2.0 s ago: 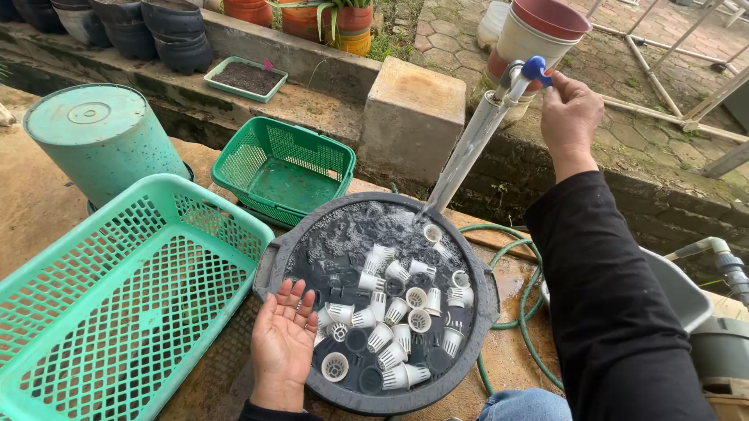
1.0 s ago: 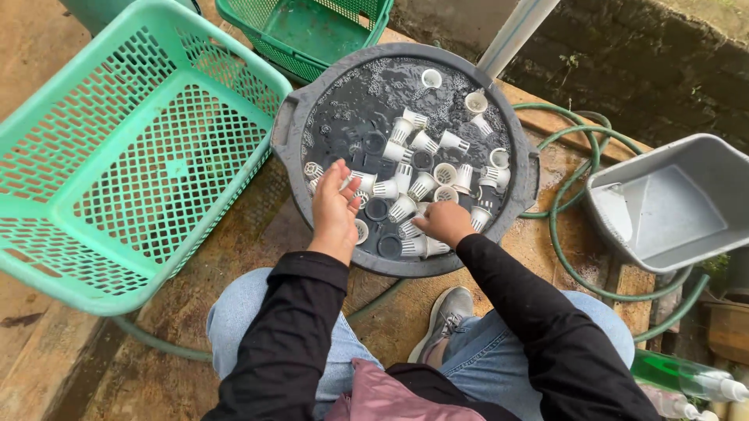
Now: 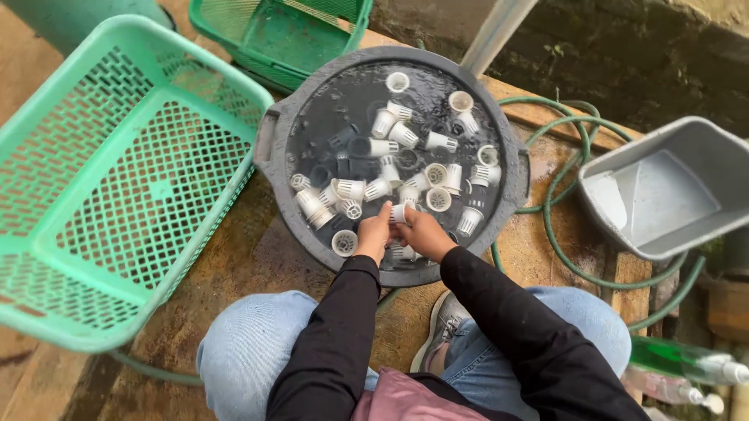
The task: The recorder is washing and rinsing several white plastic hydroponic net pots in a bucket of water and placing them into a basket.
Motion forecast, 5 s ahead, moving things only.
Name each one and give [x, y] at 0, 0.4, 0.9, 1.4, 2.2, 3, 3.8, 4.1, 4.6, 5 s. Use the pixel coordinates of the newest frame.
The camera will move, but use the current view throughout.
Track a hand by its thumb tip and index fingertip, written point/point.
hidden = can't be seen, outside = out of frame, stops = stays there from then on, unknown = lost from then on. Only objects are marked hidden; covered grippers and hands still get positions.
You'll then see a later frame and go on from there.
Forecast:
white plastic net pot: [398, 214] [349, 231] [313, 176] [368, 191] [311, 175] [374, 204] [394, 200] [400, 181] [414, 189] [403, 195]
left hand: [388, 205]/[395, 219] [336, 234]/[326, 222] [285, 172]/[307, 173] [340, 188]/[349, 190] [288, 181]/[305, 177] [361, 210]/[360, 197] [388, 208]/[385, 195] [389, 182]/[396, 186] [404, 184]/[411, 182] [391, 185]/[399, 194]
right hand: [395, 228]/[390, 221] [429, 206]/[440, 179] [563, 394]/[571, 394] [523, 377]/[531, 374] [560, 288]/[557, 282] [511, 208]/[514, 188] [398, 211]/[405, 213] [400, 194]/[394, 195] [414, 181]/[410, 192] [409, 208]/[410, 199]

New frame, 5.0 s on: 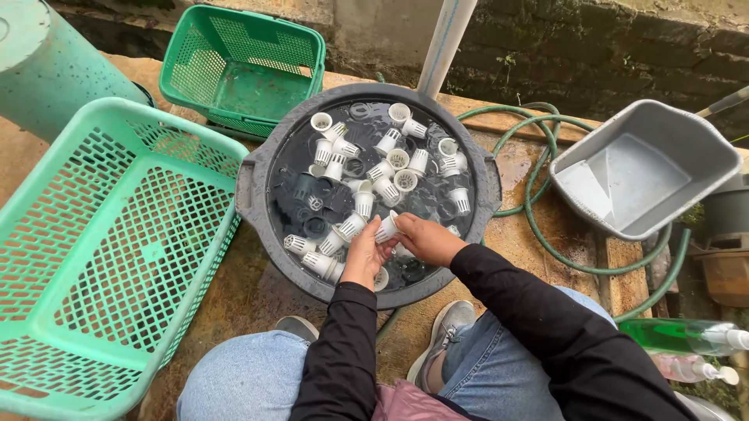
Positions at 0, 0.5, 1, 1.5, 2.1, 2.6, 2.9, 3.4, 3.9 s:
white plastic net pot: [387, 227] [410, 225] [409, 234] [400, 239] [395, 233] [399, 240] [394, 226] [398, 233] [389, 224]
left hand: [376, 215]/[386, 222] [397, 224]/[386, 215] [400, 241]/[386, 228] [403, 247]/[395, 237] [392, 237]/[388, 229] [395, 250]/[386, 240] [380, 227]/[385, 224] [391, 240]/[390, 230] [375, 224]/[381, 226]
right hand: [396, 237]/[396, 227] [409, 217]/[422, 215] [412, 227]/[419, 228] [404, 232]/[407, 227] [406, 230]/[414, 226] [412, 241]/[417, 237] [389, 246]/[382, 237] [402, 222]/[405, 219] [388, 234]/[392, 228]

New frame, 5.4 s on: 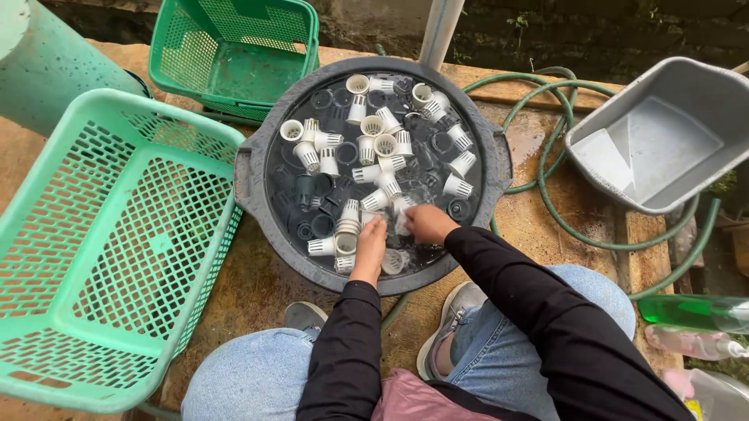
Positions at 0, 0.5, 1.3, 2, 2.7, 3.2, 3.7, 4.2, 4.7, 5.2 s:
white plastic net pot: [404, 218] [386, 220] [407, 211] [391, 198] [390, 212] [398, 191] [404, 196] [403, 205] [393, 190] [390, 206]
left hand: [382, 220]/[381, 216] [369, 205]/[382, 216] [395, 202]/[395, 195] [401, 206]/[401, 207] [374, 202]/[392, 197] [392, 201]/[389, 189] [354, 195]/[372, 202] [364, 203]/[367, 203] [386, 204]/[383, 194] [373, 197]/[386, 205]
right hand: [408, 225]/[409, 222] [394, 235]/[386, 225] [398, 192]/[401, 195] [403, 187]/[400, 189] [390, 192]/[385, 193] [400, 185]/[404, 193] [399, 216]/[402, 204] [404, 218]/[412, 212] [407, 199]/[411, 185] [391, 230]/[390, 217]

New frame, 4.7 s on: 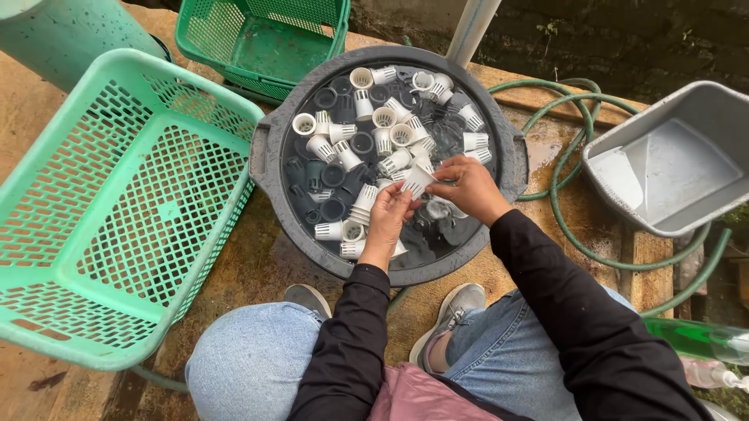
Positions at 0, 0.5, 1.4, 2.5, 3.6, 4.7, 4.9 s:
white plastic net pot: [417, 180] [411, 196] [414, 194] [404, 190] [414, 190] [415, 193] [402, 199]
left hand: [408, 194]/[405, 184] [395, 186]/[406, 195] [411, 198]/[406, 184] [388, 184]/[403, 194] [409, 189]/[412, 186] [413, 197]/[411, 187] [381, 192]/[398, 214]
right hand: [430, 190]/[436, 178] [411, 219]/[412, 206] [419, 191]/[416, 198] [411, 202]/[407, 198] [422, 187]/[414, 192] [420, 189]/[419, 196] [410, 208]/[412, 206]

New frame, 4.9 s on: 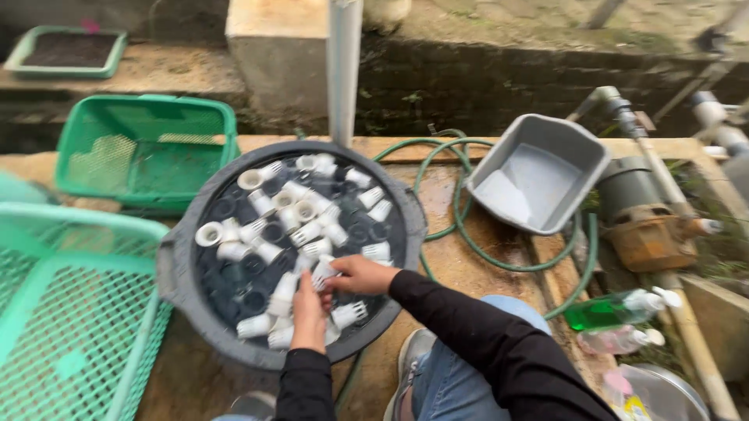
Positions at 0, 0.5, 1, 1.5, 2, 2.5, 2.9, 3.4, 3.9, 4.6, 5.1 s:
white plastic net pot: [323, 274] [360, 285] [337, 225] [342, 268] [321, 254] [331, 271] [348, 267] [323, 264] [322, 262] [344, 262] [344, 272]
left hand: [304, 272]/[327, 287] [321, 277]/[319, 273] [286, 260]/[289, 255] [309, 279]/[297, 268] [324, 267]/[318, 268] [337, 277]/[334, 281] [351, 285]/[345, 277] [328, 272]/[319, 263] [313, 266]/[329, 273] [331, 277]/[323, 248] [343, 280]/[334, 263]
right hand: [329, 282]/[331, 279] [369, 293]/[367, 291] [338, 234]/[336, 231] [343, 268]/[347, 263] [326, 246]/[325, 235] [327, 255]/[333, 257] [342, 252]/[335, 262] [325, 253]/[334, 255] [324, 249]/[328, 247] [346, 257]/[341, 251] [343, 258]/[342, 260]

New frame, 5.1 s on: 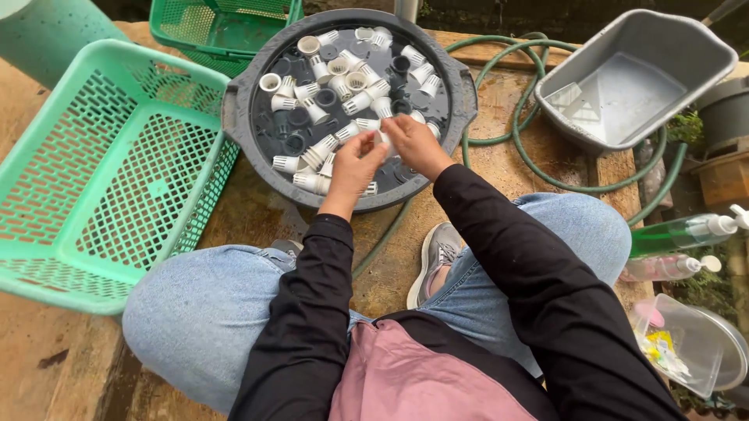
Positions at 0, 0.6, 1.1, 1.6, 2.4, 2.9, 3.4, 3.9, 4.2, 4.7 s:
white plastic net pot: [385, 140] [374, 135] [393, 146] [387, 153] [373, 172] [368, 154] [380, 165] [371, 148] [369, 156] [379, 123]
left hand: [383, 146]/[377, 133] [359, 153]/[358, 142] [325, 147]/[330, 144] [366, 152]/[368, 150] [366, 167]/[371, 163] [365, 155]/[367, 153] [362, 157]/[365, 164] [356, 142]/[370, 150] [348, 158]/[359, 170] [345, 153]/[346, 149]
right hand: [386, 123]/[385, 130] [375, 118]/[378, 124] [384, 154]/[394, 135] [377, 148]/[389, 141] [374, 157]/[373, 142] [373, 138]/[376, 142] [384, 159]/[386, 157] [373, 144]/[377, 156] [367, 167]/[369, 164] [374, 133]/[377, 130]

